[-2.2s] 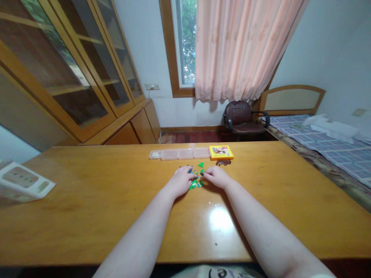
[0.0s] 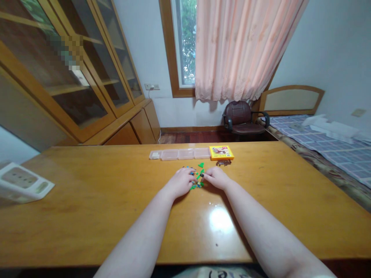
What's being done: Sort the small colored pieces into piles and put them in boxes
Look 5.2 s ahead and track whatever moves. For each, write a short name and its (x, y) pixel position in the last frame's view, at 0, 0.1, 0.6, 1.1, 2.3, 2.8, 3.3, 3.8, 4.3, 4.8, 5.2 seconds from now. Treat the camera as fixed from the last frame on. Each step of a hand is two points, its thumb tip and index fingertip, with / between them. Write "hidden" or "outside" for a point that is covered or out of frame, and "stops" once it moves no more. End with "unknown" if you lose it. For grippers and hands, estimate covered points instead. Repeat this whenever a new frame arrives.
left hand: (192, 182)/(198, 182) (192, 183)/(199, 182) (194, 184)/(201, 185) (193, 182)/(199, 184) (193, 182)/(198, 182) (194, 182)/(201, 180) (194, 179)/(200, 174) (197, 180)/(202, 176) (200, 179)/(203, 171) (198, 175)/(199, 168) (198, 175)/(201, 167)
right hand: (201, 175)/(206, 183) (201, 176)/(206, 184) (201, 174)/(204, 183) (202, 174)/(204, 182) (202, 173)/(203, 181) (203, 171)/(205, 180) (203, 171)/(205, 178) (201, 171)/(202, 176) (202, 170)/(200, 170) (201, 171)/(200, 172) (199, 174)/(197, 171)

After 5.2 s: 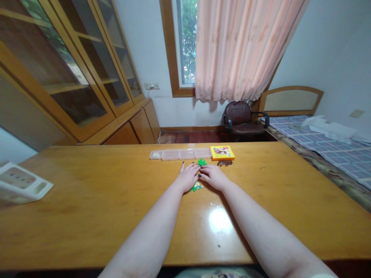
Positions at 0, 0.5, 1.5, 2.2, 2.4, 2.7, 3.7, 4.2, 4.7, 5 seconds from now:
left hand: (199, 176)/(202, 168) (196, 173)/(198, 167) (190, 173)/(191, 173) (185, 186)/(189, 176) (187, 180)/(190, 176) (190, 178)/(194, 175) (188, 177)/(191, 171) (188, 178)/(193, 175) (185, 180)/(187, 179) (188, 183)/(191, 180)
right hand: (200, 175)/(197, 172) (203, 170)/(201, 170) (206, 169)/(201, 167) (199, 178)/(196, 178) (199, 178)/(196, 179) (199, 177)/(200, 180) (197, 180)/(195, 171) (198, 177)/(197, 170) (198, 181)/(193, 177) (199, 179)/(194, 174)

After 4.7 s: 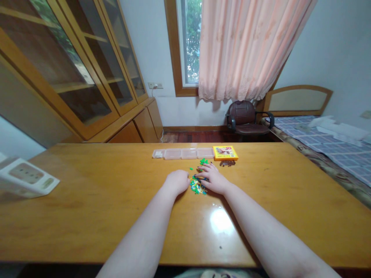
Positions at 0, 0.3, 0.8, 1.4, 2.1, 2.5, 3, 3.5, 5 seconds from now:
left hand: (187, 179)/(189, 179) (190, 182)/(193, 180) (189, 182)/(191, 182) (190, 181)/(194, 179) (190, 181)/(195, 176) (189, 184)/(190, 189) (189, 185)/(194, 184) (191, 183)/(195, 181) (189, 184)/(195, 181)

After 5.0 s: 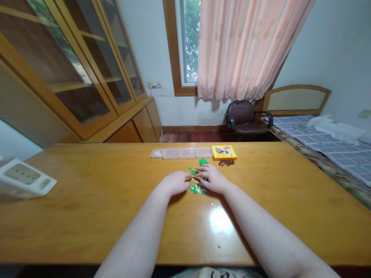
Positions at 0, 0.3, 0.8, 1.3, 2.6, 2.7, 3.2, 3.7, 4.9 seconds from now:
left hand: (188, 184)/(194, 181) (188, 185)/(191, 186) (188, 182)/(192, 180) (188, 187)/(192, 191) (189, 189)/(193, 192) (189, 189)/(194, 190) (187, 183)/(191, 182) (188, 190)/(194, 192) (188, 192)/(193, 192)
right hand: (200, 181)/(194, 178) (199, 185)/(193, 180) (200, 185)/(193, 182) (199, 180)/(198, 184) (198, 184)/(198, 187) (198, 184)/(198, 186) (197, 185)/(196, 186) (200, 176)/(196, 178) (198, 183)/(197, 186)

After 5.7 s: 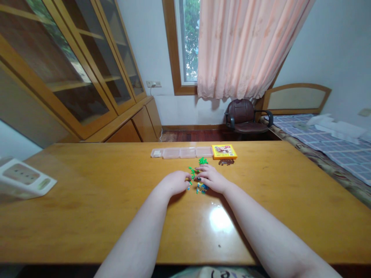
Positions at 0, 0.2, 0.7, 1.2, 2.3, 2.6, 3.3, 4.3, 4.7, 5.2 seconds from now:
left hand: (187, 183)/(192, 182) (187, 183)/(193, 180) (186, 183)/(190, 185) (185, 181)/(188, 183) (186, 182)/(191, 178) (185, 182)/(190, 179) (190, 195)/(198, 196) (189, 198)/(196, 199) (186, 194)/(195, 189) (201, 208)/(197, 197)
right hand: (198, 180)/(194, 180) (198, 182)/(195, 181) (197, 182)/(194, 182) (197, 182)/(193, 180) (198, 179)/(194, 175) (199, 175)/(196, 173) (200, 175)/(197, 178) (198, 198)/(203, 188) (198, 183)/(198, 182) (200, 184)/(202, 188)

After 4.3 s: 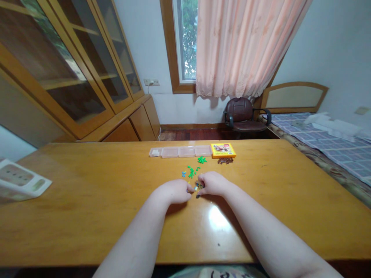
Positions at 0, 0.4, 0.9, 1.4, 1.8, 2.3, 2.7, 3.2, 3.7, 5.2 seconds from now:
small green pieces: (191, 172) (191, 172) (191, 172) (191, 172) (193, 169) (192, 168) (196, 166) (198, 163) (199, 162) (202, 162)
pile of mixed colored pieces: (198, 187) (201, 187) (203, 189) (206, 185) stops
left hand: (188, 197)/(195, 198) (186, 194)/(194, 188) (200, 207)/(197, 196) (202, 205)/(197, 185) (194, 179)/(191, 166) (195, 185)/(190, 172) (201, 178)/(194, 166) (195, 172)/(192, 160) (195, 174)/(198, 164) (196, 172)/(201, 170)
right hand: (197, 197)/(202, 187) (197, 182)/(197, 181) (200, 182)/(201, 187) (207, 164)/(208, 171) (206, 164)/(208, 171) (204, 166)/(205, 172) (205, 165)/(204, 169) (209, 163)/(206, 163) (201, 176)/(199, 178) (212, 161)/(210, 165)

